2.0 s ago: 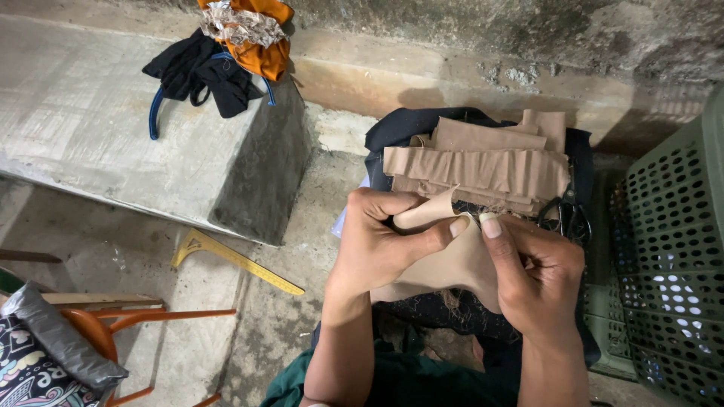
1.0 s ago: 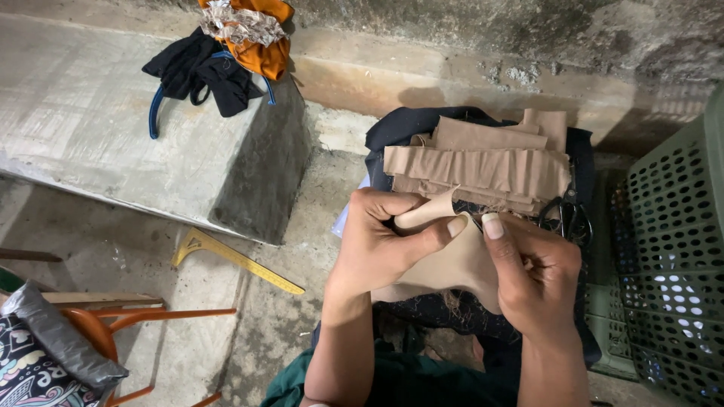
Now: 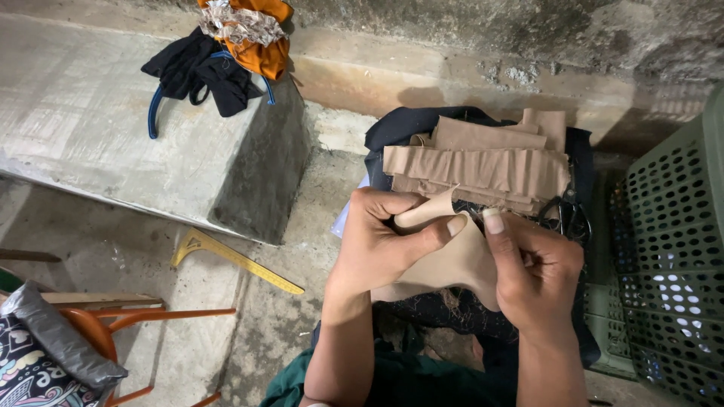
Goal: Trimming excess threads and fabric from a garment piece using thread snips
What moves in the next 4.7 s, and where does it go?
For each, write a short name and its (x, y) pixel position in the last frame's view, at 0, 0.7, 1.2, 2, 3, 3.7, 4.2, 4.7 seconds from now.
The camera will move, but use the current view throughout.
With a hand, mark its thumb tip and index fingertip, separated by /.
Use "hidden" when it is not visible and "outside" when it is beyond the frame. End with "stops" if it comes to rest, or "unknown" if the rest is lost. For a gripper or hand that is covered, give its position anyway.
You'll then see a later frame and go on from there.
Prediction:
beige fabric piece: (447, 260) (447, 257) (446, 257) (448, 246) (456, 258) (461, 257) stops
dark metal thread snips: (480, 223) (521, 240) (522, 242) (531, 238) (492, 232) (492, 234) (490, 219) (492, 214)
left hand: (461, 221)/(387, 238) (452, 218)/(395, 242) (456, 214)/(435, 237) (444, 207)/(432, 185) (469, 226)/(470, 217) (469, 223)/(470, 214) (471, 217)/(472, 210) (473, 217)/(478, 209)
right hand: (490, 222)/(514, 274) (490, 222)/(496, 245) (476, 230)/(480, 240) (489, 231)/(494, 240) (508, 228)/(516, 280) (502, 223)/(521, 277) (499, 219)/(519, 277) (499, 218)/(514, 277)

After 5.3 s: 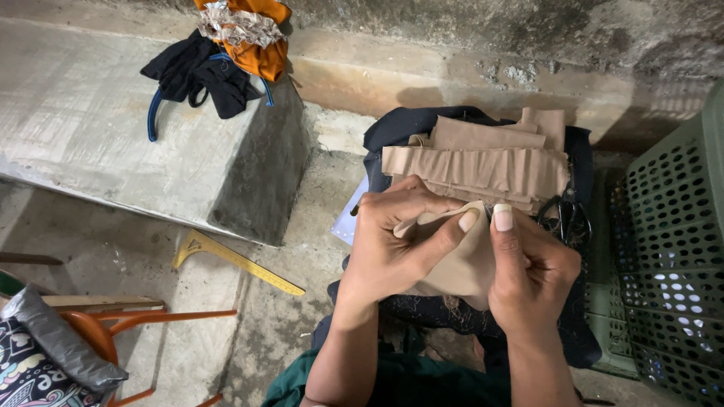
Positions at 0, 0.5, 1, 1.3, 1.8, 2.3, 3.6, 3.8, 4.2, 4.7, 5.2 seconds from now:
beige fabric piece: (462, 260) (462, 260) (462, 259) (462, 259) (463, 259) (462, 259) (408, 235) (415, 250) (423, 272) (431, 285) (436, 284)
dark metal thread snips: (490, 213) (489, 211) (489, 211) (488, 210) (488, 210) (488, 210) (507, 244) (514, 252) (527, 253) (480, 243) (479, 243)
left hand: (471, 217)/(477, 210) (471, 217)/(477, 210) (471, 218)/(476, 209) (472, 218)/(479, 209) (473, 216)/(476, 210) (472, 218)/(478, 209) (377, 174)/(377, 170) (414, 221)/(402, 177) (438, 233)/(364, 250) (460, 242)/(374, 242) (463, 243)/(381, 243)
right hand: (497, 216)/(512, 277) (496, 217)/(512, 278) (494, 215)/(504, 276) (496, 216)/(502, 275) (493, 215)/(505, 276) (495, 215)/(492, 269) (465, 243)/(472, 252) (470, 244)/(477, 262) (489, 247)/(481, 239) (495, 240)/(530, 289) (492, 243)/(516, 293)

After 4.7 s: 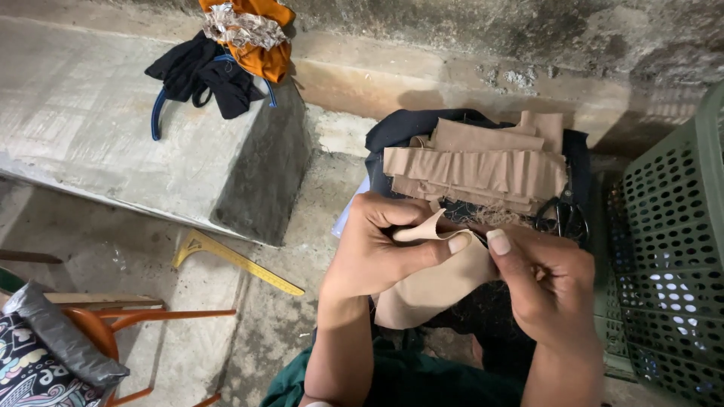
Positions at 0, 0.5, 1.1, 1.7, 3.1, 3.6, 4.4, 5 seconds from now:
right hand: (497, 235)/(530, 282) (494, 238)/(517, 286) (493, 236)/(520, 284) (494, 235)/(516, 283) (487, 237)/(517, 284) (490, 240)/(488, 271) (487, 238)/(510, 280) (487, 238)/(495, 275)

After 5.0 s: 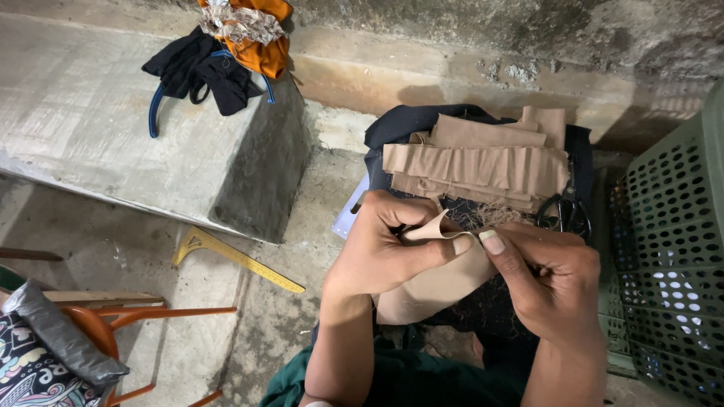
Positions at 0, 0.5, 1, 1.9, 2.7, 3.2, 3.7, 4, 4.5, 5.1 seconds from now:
beige fabric piece: (437, 278) (438, 275) (440, 266) (442, 269) (444, 267) (441, 277) (444, 287) (447, 288) (449, 279) (452, 270)
dark metal thread snips: (477, 235) (487, 240) (526, 250) (493, 233) (487, 226) (523, 253) (518, 269) (520, 270) (515, 251) (488, 237)
left hand: (468, 236)/(391, 238) (468, 234)/(394, 241) (460, 220)/(407, 249) (470, 230)/(388, 240) (467, 226)/(395, 240) (472, 237)/(398, 245) (464, 257)/(390, 244) (469, 258)/(393, 243) (464, 251)/(389, 248) (467, 235)/(399, 250)
right hand: (488, 238)/(496, 275) (501, 241)/(479, 228) (482, 236)/(482, 232) (506, 230)/(537, 279) (499, 227)/(539, 278) (488, 244)/(482, 250) (483, 265)/(473, 269) (487, 267)/(472, 266) (509, 258)/(477, 238) (499, 239)/(502, 273)

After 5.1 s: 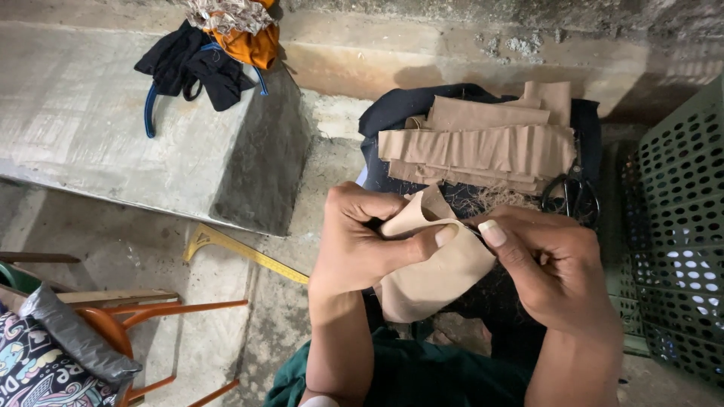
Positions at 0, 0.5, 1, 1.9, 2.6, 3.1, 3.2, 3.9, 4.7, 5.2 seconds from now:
beige fabric piece: (434, 266) (439, 264) (439, 264) (437, 261) (409, 232) (392, 223) (388, 226) (398, 225) (389, 236) (347, 202)
dark metal thread snips: (475, 227) (477, 225) (477, 223) (487, 210) (558, 214) (544, 199) (519, 208) (473, 208) (472, 224) (454, 239)
left hand: (449, 228)/(379, 247) (455, 226)/(396, 252) (454, 224)/(397, 250) (456, 218)/(379, 242) (368, 164)/(354, 204) (314, 156)/(304, 132) (347, 167)/(300, 110) (397, 184)/(393, 195) (381, 172)/(350, 214) (235, 128)/(260, 186)
right hand: (486, 230)/(492, 265) (488, 226)/(528, 269) (489, 224)/(530, 268) (502, 212)/(532, 265) (496, 234)/(510, 221) (475, 204)/(499, 180) (457, 209)/(473, 190) (421, 209)/(434, 198) (435, 219)/(460, 256) (416, 246)/(415, 244)

